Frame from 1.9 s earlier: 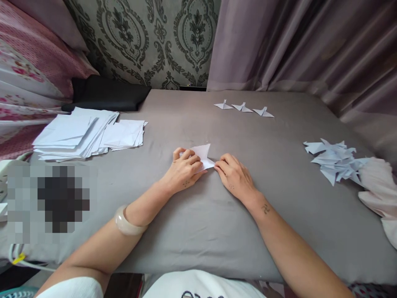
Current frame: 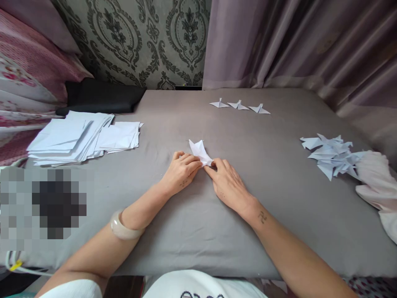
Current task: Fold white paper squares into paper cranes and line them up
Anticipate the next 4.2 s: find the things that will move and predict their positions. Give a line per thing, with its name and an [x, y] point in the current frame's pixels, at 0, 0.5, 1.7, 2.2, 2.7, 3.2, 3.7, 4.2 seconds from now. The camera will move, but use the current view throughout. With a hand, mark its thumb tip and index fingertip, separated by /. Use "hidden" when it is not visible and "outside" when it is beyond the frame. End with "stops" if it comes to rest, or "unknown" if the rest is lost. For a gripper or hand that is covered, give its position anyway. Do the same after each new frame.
left hand: [200, 166]/[203, 166] [200, 169]/[206, 169] [201, 168]/[209, 164] [195, 160]/[199, 161] [201, 166]/[198, 168] [201, 161]/[201, 153] [187, 158]/[194, 159] [197, 153]/[191, 145]
right hand: [216, 174]/[204, 169] [224, 175]/[213, 172] [214, 163]/[214, 162] [217, 163]/[211, 163] [213, 167]/[213, 169] [213, 165]/[210, 166] [214, 173]/[206, 171] [214, 173]/[203, 165]

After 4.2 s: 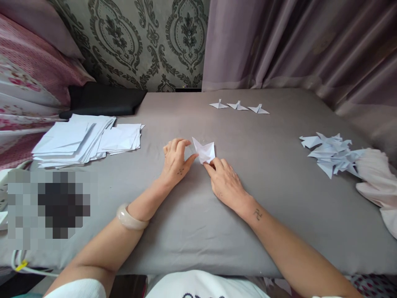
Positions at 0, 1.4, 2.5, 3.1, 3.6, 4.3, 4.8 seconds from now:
left hand: [197, 153]/[191, 145] [196, 168]/[211, 166] [199, 159]/[198, 144] [207, 169]/[200, 172] [205, 163]/[200, 167] [199, 160]/[201, 151] [204, 167]/[207, 167]
right hand: [215, 173]/[204, 165] [228, 174]/[219, 179] [220, 160]/[210, 158] [215, 165]/[214, 168] [215, 166]/[209, 167] [214, 172]/[205, 168] [218, 174]/[209, 173]

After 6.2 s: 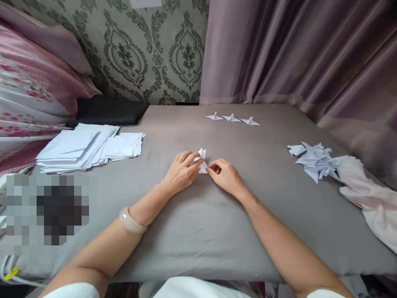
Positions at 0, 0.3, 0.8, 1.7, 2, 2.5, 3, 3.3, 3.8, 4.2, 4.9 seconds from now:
partly folded white origami paper: [202, 161] [201, 164] [197, 159] [202, 166] [202, 167] [202, 172] [199, 176] [200, 178] [201, 167] [206, 166] [205, 169]
left hand: [198, 168]/[204, 162] [198, 167]/[202, 167] [189, 156]/[189, 158] [199, 165]/[198, 162] [200, 165]/[198, 164] [202, 168]/[200, 169] [203, 168]/[200, 167] [203, 170]/[202, 168] [197, 162]/[193, 163] [206, 174]/[204, 168] [209, 177]/[209, 172]
right hand: [208, 169]/[209, 171] [207, 167]/[207, 170] [211, 162]/[214, 160] [208, 165]/[208, 160] [208, 165]/[208, 163] [205, 169]/[202, 167] [202, 172]/[199, 169] [201, 174]/[199, 171] [203, 172]/[202, 164] [208, 165]/[208, 162] [208, 167]/[206, 166]

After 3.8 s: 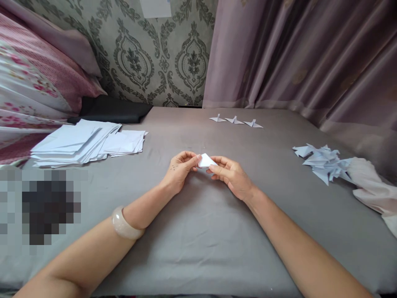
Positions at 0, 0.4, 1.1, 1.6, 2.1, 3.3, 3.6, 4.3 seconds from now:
partly folded white origami paper: [206, 162] [211, 161] [211, 164] [211, 166] [214, 173] [211, 163] [211, 164] [206, 174]
left hand: [202, 157]/[198, 159] [212, 169]/[210, 164] [215, 172]/[215, 168] [215, 168]/[215, 171] [217, 172]/[216, 176] [202, 154]/[211, 170] [210, 163]/[209, 169] [197, 174]/[204, 172]
right hand: [209, 167]/[207, 160] [214, 160]/[214, 157] [214, 161]/[212, 161] [211, 164]/[210, 163] [214, 162]/[215, 168] [214, 161]/[212, 163] [214, 162]/[211, 165] [215, 175]/[207, 174]

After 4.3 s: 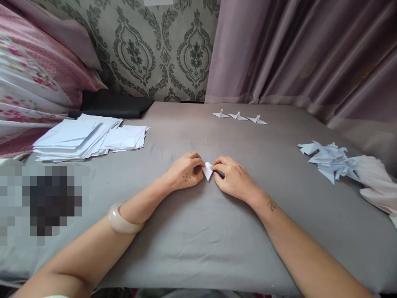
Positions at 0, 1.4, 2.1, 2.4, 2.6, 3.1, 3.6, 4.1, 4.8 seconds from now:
partly folded white origami paper: [208, 171] [208, 167] [208, 167] [207, 167] [207, 168] [208, 168] [208, 167] [211, 158] [206, 158]
left hand: [199, 171]/[206, 169] [203, 164]/[201, 168] [202, 165]/[205, 167] [200, 174]/[203, 177] [195, 173]/[199, 177] [201, 166]/[202, 169] [202, 167]/[202, 167] [213, 161]/[207, 156] [212, 162]/[207, 157]
right hand: [218, 172]/[210, 171] [212, 165]/[214, 170] [213, 165]/[210, 164] [216, 169]/[203, 167] [215, 171]/[203, 168] [218, 168]/[206, 167] [214, 167]/[211, 162] [215, 158]/[217, 158] [214, 159]/[213, 159]

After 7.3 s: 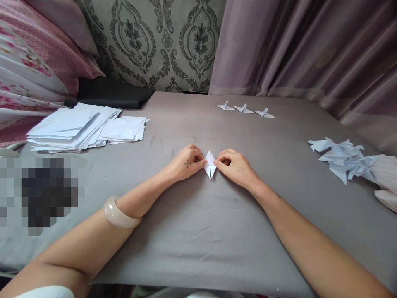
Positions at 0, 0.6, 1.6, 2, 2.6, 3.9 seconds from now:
partly folded white origami paper: [210, 165] [210, 165] [211, 166] [211, 162] [218, 149] [216, 157]
left hand: [205, 162]/[203, 166] [205, 163]/[204, 166] [198, 164]/[205, 167] [206, 154]/[204, 153] [214, 152]/[211, 151] [218, 158]/[213, 158]
right hand: [215, 162]/[216, 166] [216, 162]/[218, 167] [219, 164]/[216, 166] [218, 160]/[217, 161] [224, 152]/[224, 151] [220, 158]/[214, 153]

